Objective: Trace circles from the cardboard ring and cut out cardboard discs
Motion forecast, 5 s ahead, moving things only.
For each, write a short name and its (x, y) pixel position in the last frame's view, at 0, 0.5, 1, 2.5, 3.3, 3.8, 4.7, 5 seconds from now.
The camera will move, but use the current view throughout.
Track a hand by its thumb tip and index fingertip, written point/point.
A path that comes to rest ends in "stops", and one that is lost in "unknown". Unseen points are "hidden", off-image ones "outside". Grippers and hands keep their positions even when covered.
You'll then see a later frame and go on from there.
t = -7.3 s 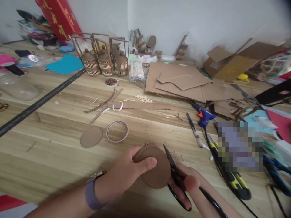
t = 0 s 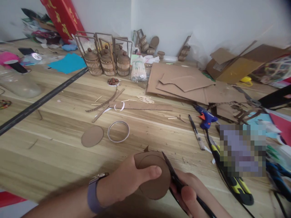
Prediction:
brown cardboard disc with traced outline: (154, 176) (154, 177) (154, 178) (152, 170) stops
left hand: (167, 169)/(172, 165) (166, 169)/(172, 170) (167, 171)/(173, 173) (165, 160)/(167, 160) (163, 161)/(165, 157) (162, 163)/(164, 157) (162, 162)/(160, 155) (161, 163)/(160, 155)
right hand: (189, 188)/(178, 194) (197, 199)/(168, 193) unknown

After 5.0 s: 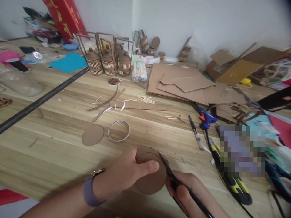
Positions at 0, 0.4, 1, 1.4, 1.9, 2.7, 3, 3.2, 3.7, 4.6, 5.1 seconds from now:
brown cardboard disc with traced outline: (151, 171) (151, 173) (150, 173) (150, 175) (150, 176) (149, 170) (150, 172) (150, 172) (150, 173) (148, 176) (148, 176)
left hand: (161, 162)/(160, 155) (162, 166)/(164, 166) (162, 167)/(160, 159) (162, 171)/(159, 161) (162, 174)/(157, 164) (161, 161)/(161, 161) (166, 163)/(165, 167) (163, 163)/(164, 167) (162, 164)/(162, 160) (163, 171)/(166, 167) (165, 174)/(170, 166)
right hand: (177, 189)/(171, 199) (185, 195)/(171, 196) (177, 193)/(177, 201) (189, 200)/(172, 201) (181, 195)/(178, 203) (176, 198)/(167, 195) (179, 199)/(168, 196) (177, 193)/(170, 197) (174, 197)/(174, 201) (180, 199)/(172, 202) (176, 197)/(176, 202)

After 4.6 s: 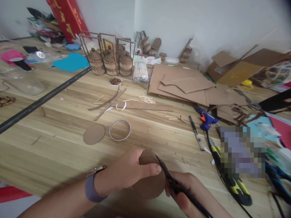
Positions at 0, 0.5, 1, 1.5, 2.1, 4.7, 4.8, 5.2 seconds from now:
brown cardboard disc with traced outline: (149, 175) (149, 175) (153, 163) (152, 166) (152, 167) (152, 170) (152, 168) (154, 169)
large black scissors: (172, 180) (171, 180) (175, 175) (175, 176) (174, 176) (174, 177) (174, 176) (206, 160)
left hand: (164, 170)/(166, 166) (166, 173)/(171, 165) (163, 157)/(163, 156) (164, 160)/(163, 157) (163, 162)/(163, 161) (164, 165)/(164, 162) (163, 164)/(163, 159) (163, 158)/(162, 154)
right hand: (180, 197)/(173, 201) (177, 195)/(176, 201) (178, 189)/(172, 192) (190, 193)/(167, 189) (180, 186)/(173, 196) (177, 193)/(151, 166) (183, 192)/(154, 159) (188, 160)/(182, 153)

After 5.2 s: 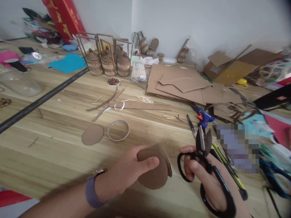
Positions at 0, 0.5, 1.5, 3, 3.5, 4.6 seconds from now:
brown cardboard disc with traced outline: (153, 168) (155, 181) (147, 150) (149, 162) (150, 163) (150, 164)
large black scissors: (203, 157) (185, 172) (186, 171) (170, 170) (169, 170) hidden
left hand: (161, 156)/(160, 153) (166, 168)/(169, 168) (154, 146)/(149, 138) (158, 155)/(156, 148) (158, 156)/(157, 150) (159, 157)/(157, 151)
right hand: (185, 158)/(180, 151) (166, 176)/(169, 181) (203, 199)/(166, 169) (184, 182)/(158, 175) (175, 178)/(161, 184) unknown

